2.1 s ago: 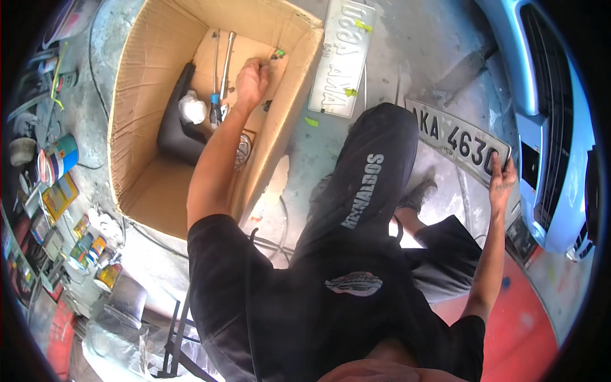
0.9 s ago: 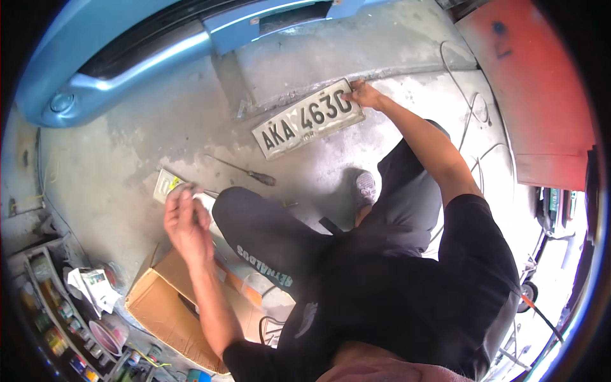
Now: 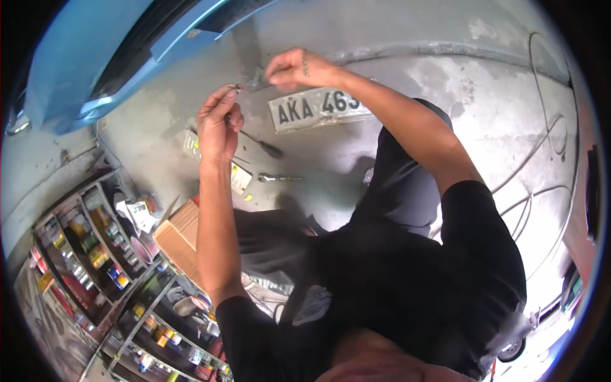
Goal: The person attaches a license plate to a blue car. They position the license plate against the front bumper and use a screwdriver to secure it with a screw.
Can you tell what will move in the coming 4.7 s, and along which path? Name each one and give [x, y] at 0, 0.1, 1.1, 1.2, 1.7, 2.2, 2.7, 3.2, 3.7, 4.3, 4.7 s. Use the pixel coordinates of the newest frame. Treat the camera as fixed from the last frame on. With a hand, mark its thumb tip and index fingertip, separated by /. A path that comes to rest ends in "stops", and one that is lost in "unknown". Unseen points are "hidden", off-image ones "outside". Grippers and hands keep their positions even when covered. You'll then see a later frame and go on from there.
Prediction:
small metal screw: [237, 87] [241, 83] [265, 49] [292, 12] outside outside outside outside outside outside outside
left hand: [232, 92]/[233, 86] [234, 88]/[235, 80] [279, 22]/[289, 16] [277, 25]/[286, 17] [290, 45]/[298, 39] [273, 40]/[282, 35] [268, 37]/[276, 31] [269, 37]/[277, 31] [275, 51]/[278, 36] [259, 35]/[270, 30] [262, 37]/[268, 31]
right hand: [277, 81]/[277, 75] [255, 86]/[250, 79] [299, 27]/[304, 16] [313, 1]/outside outside outside outside outside outside outside outside

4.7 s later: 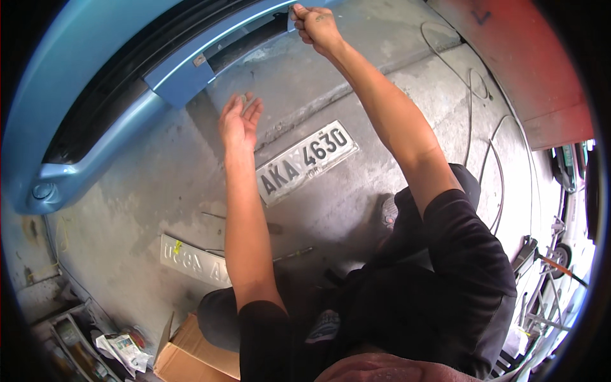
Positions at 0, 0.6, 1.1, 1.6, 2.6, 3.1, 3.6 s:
small metal screw: [246, 99] [242, 101] [225, 86] [212, 77] [206, 59] [245, 97] [239, 111]
left hand: [235, 99]/[237, 95] [233, 99]/[235, 96] [217, 86]/[218, 79] [206, 87]/[209, 75] [198, 90]/[207, 81] [237, 95]/[240, 91] [234, 108]/[236, 105]
right hand: [289, 6]/[288, 22] [292, 6]/[291, 20] [231, 88]/[231, 80] [219, 83]/[223, 76] [207, 69]/[212, 61] [296, 5]/[289, 21] [287, 1]/[300, 3]

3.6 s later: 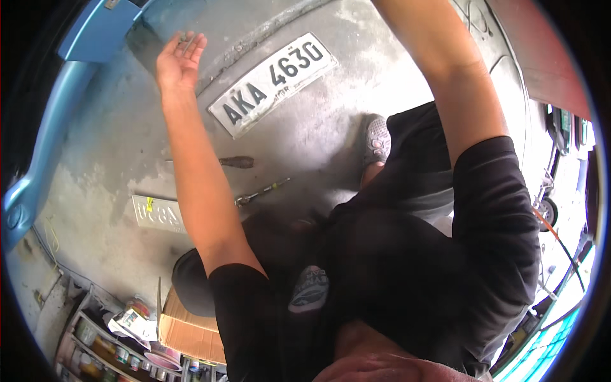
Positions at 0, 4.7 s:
left hand: [177, 38]/[181, 35] [185, 186]/[179, 182]
right hand: outside [208, 51]/[201, 49]

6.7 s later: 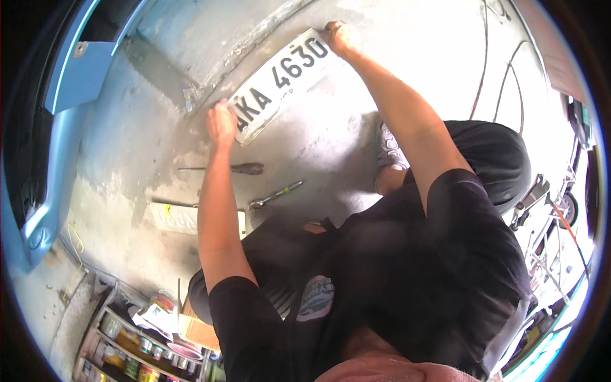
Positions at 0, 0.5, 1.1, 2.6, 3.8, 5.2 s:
white license plate AKA 4630: [277, 83] [277, 75] [265, 66] [190, 9] [192, 7] outside
left hand: [226, 108]/[224, 103] [228, 92]/[223, 85] [227, 72]/[227, 70] [158, 11]/[157, 5] [143, 20]/[143, 16] outside
right hand: [317, 35]/[321, 30] [318, 25]/[314, 24] [302, 2]/outside outside outside outside

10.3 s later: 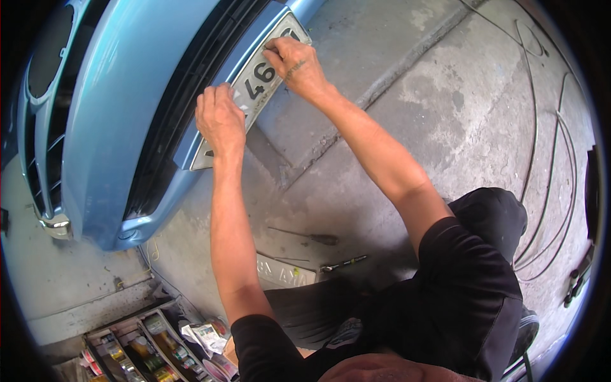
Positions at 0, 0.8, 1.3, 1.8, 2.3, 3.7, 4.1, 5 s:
right hand: [266, 54]/[271, 49] [266, 52]/[269, 49] [266, 49]/[275, 50] [266, 48]/[274, 51] [264, 52]/[275, 49] [264, 52]/[274, 56] [262, 50]/[271, 53] [254, 85]/[276, 75]

